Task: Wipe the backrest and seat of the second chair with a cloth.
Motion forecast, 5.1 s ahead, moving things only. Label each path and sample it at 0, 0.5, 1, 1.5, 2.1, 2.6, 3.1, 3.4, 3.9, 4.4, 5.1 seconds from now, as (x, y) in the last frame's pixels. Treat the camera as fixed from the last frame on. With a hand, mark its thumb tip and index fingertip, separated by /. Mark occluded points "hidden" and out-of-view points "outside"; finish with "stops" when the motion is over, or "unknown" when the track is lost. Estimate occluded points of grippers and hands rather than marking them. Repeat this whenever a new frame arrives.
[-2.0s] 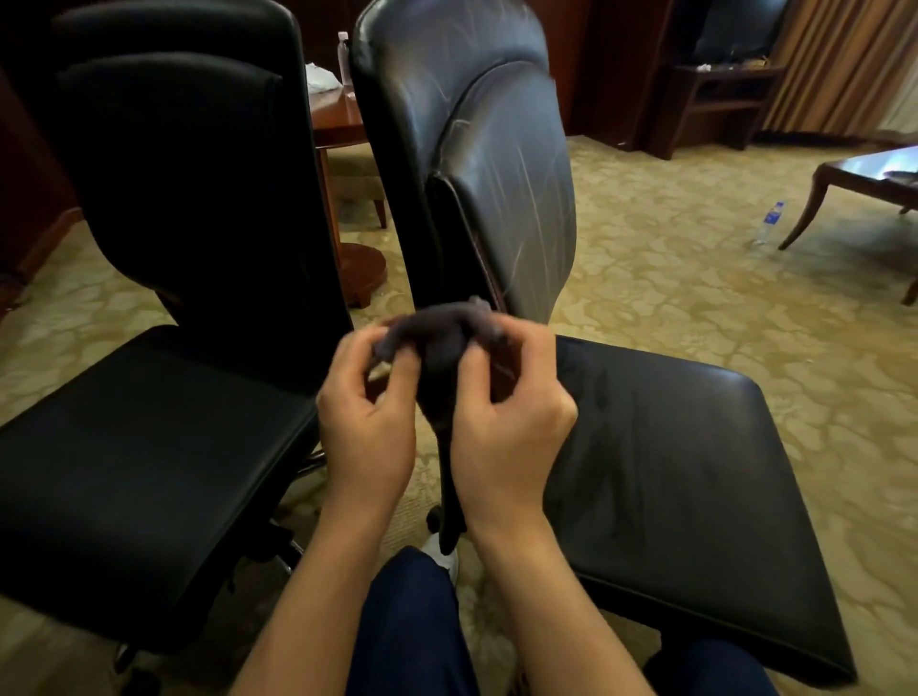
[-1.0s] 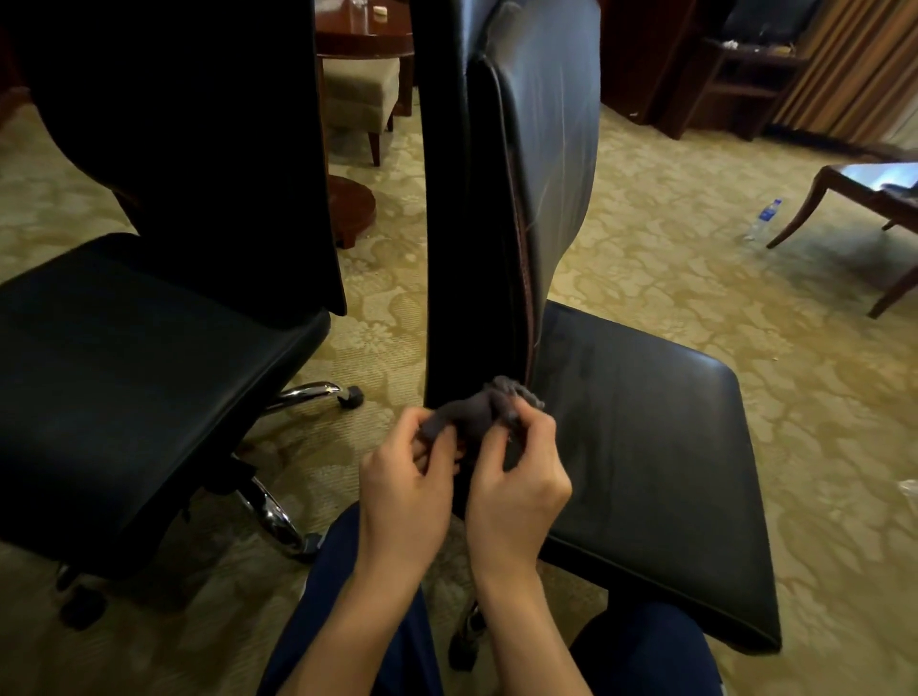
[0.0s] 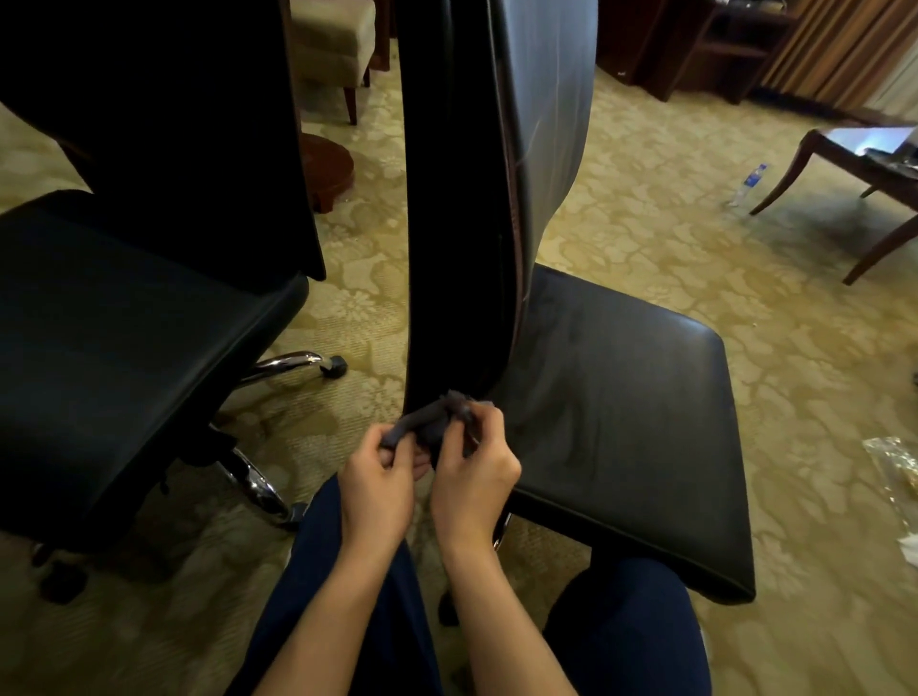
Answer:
dark gray cloth: (433, 418) (416, 423) (437, 446) (434, 464) (440, 459) (443, 456) (436, 461) (444, 440) (444, 414) (429, 382) (442, 301)
black leather swivel chair with chalk marks: (519, 309) (519, 309) (538, 349) (536, 358) (556, 371) (576, 370) (556, 358) (555, 356) (552, 341) (539, 305) (519, 273)
left hand: (410, 434)/(417, 436) (396, 434)/(405, 439) (415, 444)/(417, 447) (411, 478)/(414, 483) (416, 466)/(419, 472) (413, 461)/(417, 471) (417, 468)/(421, 466) (433, 448)/(433, 447) (426, 427)/(427, 426) (406, 387)/(404, 388) (421, 302)/(420, 299)
right hand: (460, 417)/(462, 412) (439, 423)/(438, 418) (466, 437)/(468, 430) (454, 457)/(455, 455) (463, 457)/(467, 451) (463, 457)/(469, 449) (460, 460)/(464, 455) (462, 438)/(465, 434) (463, 408)/(467, 404) (454, 375)/(455, 370) (461, 303)/(462, 299)

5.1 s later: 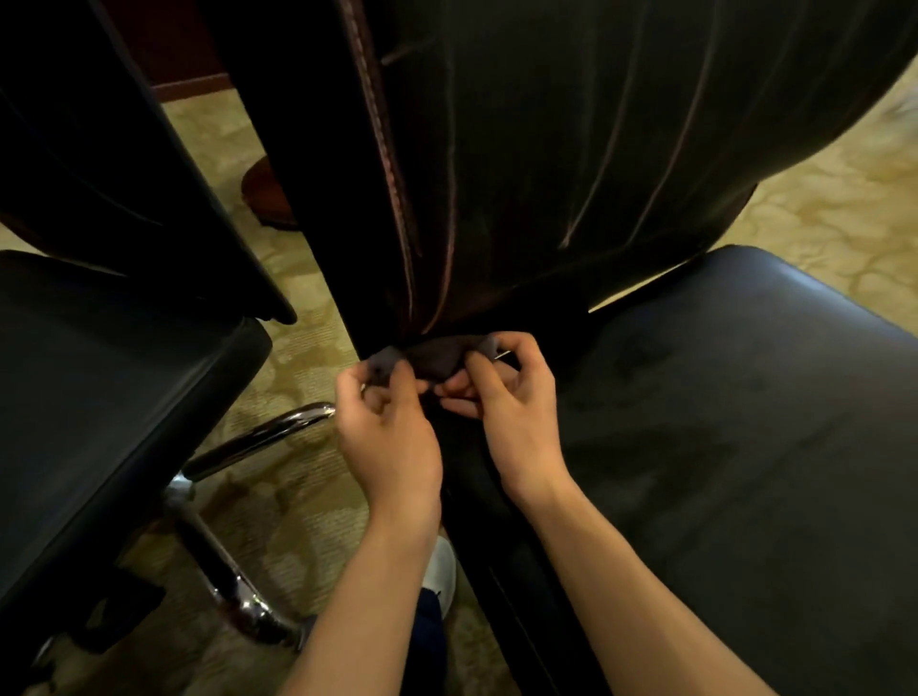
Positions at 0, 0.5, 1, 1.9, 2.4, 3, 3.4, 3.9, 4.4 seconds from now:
dark gray cloth: (436, 354) (507, 293) (591, 246) (569, 251) (661, 259) (820, 287) outside outside outside
black leather swivel chair with chalk marks: (574, 294) (626, 257) (684, 231) (693, 254) (719, 253) (765, 251) (905, 293) outside outside
left hand: (397, 362)/(394, 356) (476, 294)/(473, 288) (551, 249)/(549, 245) (532, 241)/(528, 248) (635, 254)/(615, 250) (791, 275)/(766, 269) outside/(899, 317) outside outside
right hand: (473, 354)/(473, 345) (545, 290)/(548, 284) (625, 251)/(630, 243) (592, 248)/(603, 251) (680, 273)/(691, 271) (859, 296)/(870, 290) outside outside outside

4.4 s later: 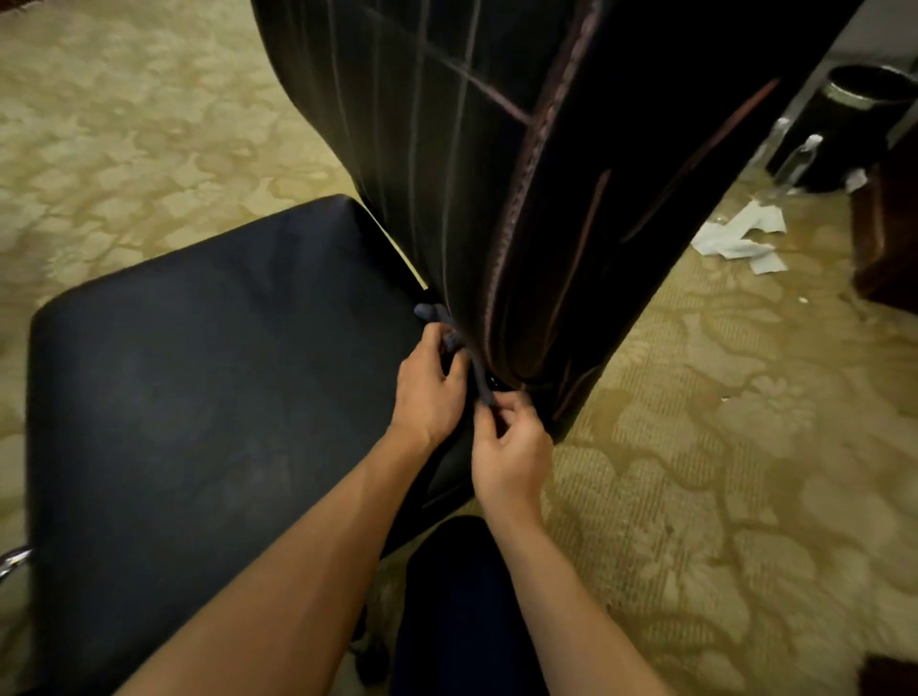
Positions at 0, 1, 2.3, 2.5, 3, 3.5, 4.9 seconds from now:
dark gray cloth: (468, 352) (553, 474) (550, 464) (551, 469) (575, 419) (583, 402) (822, 147)
black leather swivel chair with chalk marks: (409, 258) (431, 281) (427, 257) stops
left hand: (461, 346)/(462, 333) (514, 463)/(519, 461) (539, 475)/(539, 463) (541, 483)/(537, 465) (546, 436)/(544, 424) (542, 410)/(553, 398) (724, 185)/(707, 120)
right hand: (483, 396)/(480, 390) (585, 467)/(591, 470) (582, 452)/(580, 448) (572, 460)/(573, 454) (616, 400)/(622, 396) (638, 383)/(628, 385) outside

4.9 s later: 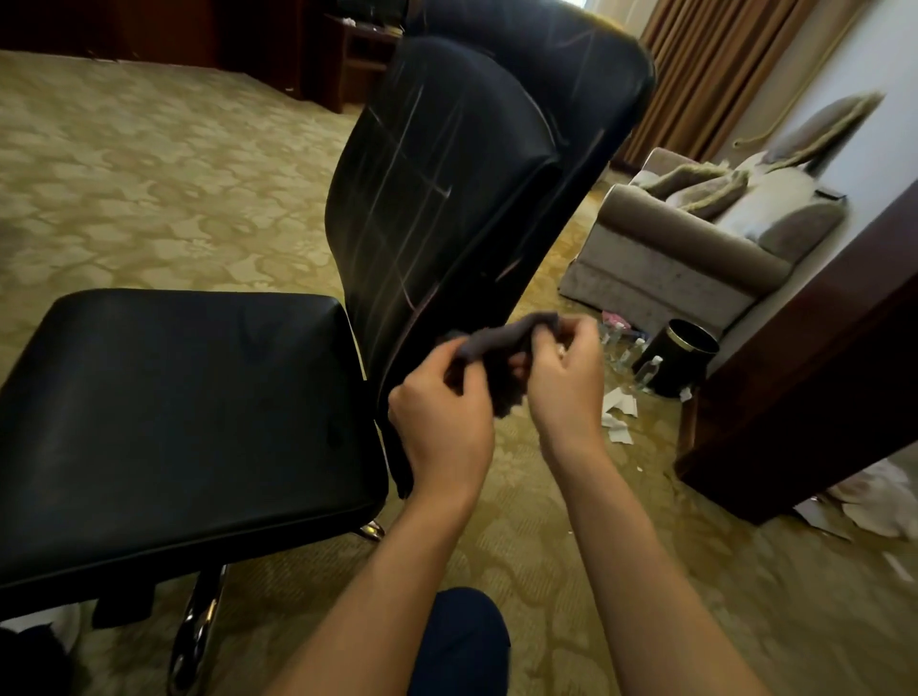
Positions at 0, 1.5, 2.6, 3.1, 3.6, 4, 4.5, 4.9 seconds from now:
dark gray cloth: (505, 347) (593, 170) (532, 263) (550, 197) (553, 196) (440, 412) (432, 320) (409, 413)
left hand: (470, 349)/(473, 329) (550, 188)/(555, 179) (521, 281)/(528, 253) (526, 234)/(534, 210) (530, 227)/(543, 207) (423, 432)/(434, 423) (422, 342)/(417, 354) (396, 442)/(399, 451)
right hand: (543, 324)/(539, 326) (624, 156)/(633, 151) (573, 252)/(575, 259) (583, 183)/(590, 193) (598, 173)/(605, 183) (459, 398)/(465, 409) (448, 332)/(459, 323) (430, 414)/(433, 413)

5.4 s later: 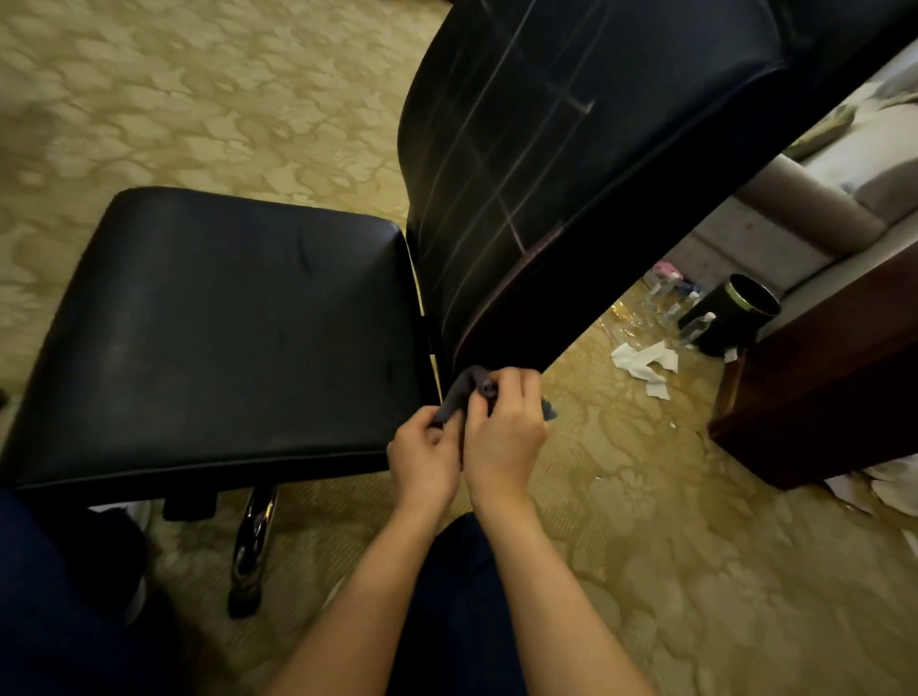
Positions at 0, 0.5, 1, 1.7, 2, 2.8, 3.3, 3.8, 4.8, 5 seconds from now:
dark gray cloth: (465, 389) (482, 361) (473, 429) (453, 397) (465, 307) (449, 401) (475, 388) (492, 344) (423, 255) (408, 243)
black leather swivel chair with chalk marks: (427, 280) (427, 280) (427, 280) (427, 280) (427, 280) (427, 280) (421, 287) (406, 255) (364, 234) (361, 235)
left hand: (457, 408)/(464, 426) (469, 382)/(478, 392) (449, 441)/(453, 439) (452, 411)/(455, 421) (449, 334)/(452, 341) (439, 425)/(444, 434) (461, 408)/(468, 413) (469, 343)/(476, 333) (407, 239)/(405, 235) (399, 238)/(399, 234)
right hand: (481, 386)/(484, 388) (509, 364)/(517, 360) (497, 424)/(497, 434) (466, 391)/(471, 390) (497, 296)/(502, 302) (468, 391)/(471, 390) (495, 384)/(498, 383) (512, 340)/(519, 339) (441, 251)/(446, 249) (435, 248)/(445, 248)

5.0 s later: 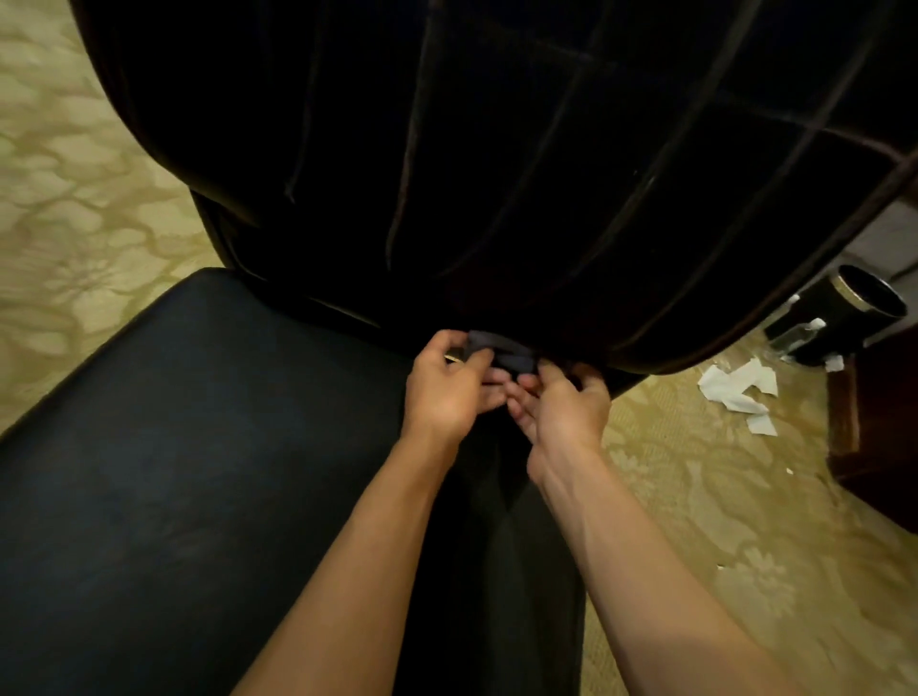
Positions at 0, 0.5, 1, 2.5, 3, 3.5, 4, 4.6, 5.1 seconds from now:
dark gray cloth: (499, 353) (553, 360) (503, 336) (353, 260) (244, 224) (517, 322) (264, 195) (644, 396) (604, 378)
black leather swivel chair with chalk marks: (402, 316) (413, 316) (421, 302) (396, 244) (398, 289) (444, 269) (436, 292) (460, 302) (480, 302)
left hand: (484, 350)/(484, 343) (532, 353)/(527, 341) (476, 335)/(476, 321) (322, 246)/(323, 244) (211, 202)/(205, 196) (486, 306)/(481, 302) (228, 187)/(217, 186) (599, 376)/(597, 373) (563, 354)/(560, 350)
right hand: (547, 359)/(559, 352) (590, 372)/(600, 365) (536, 346)/(546, 349) (377, 271)/(386, 261) (268, 232)/(276, 226) (542, 335)/(550, 334) (293, 210)/(297, 210) (680, 407)/(690, 408) (643, 390)/(656, 385)

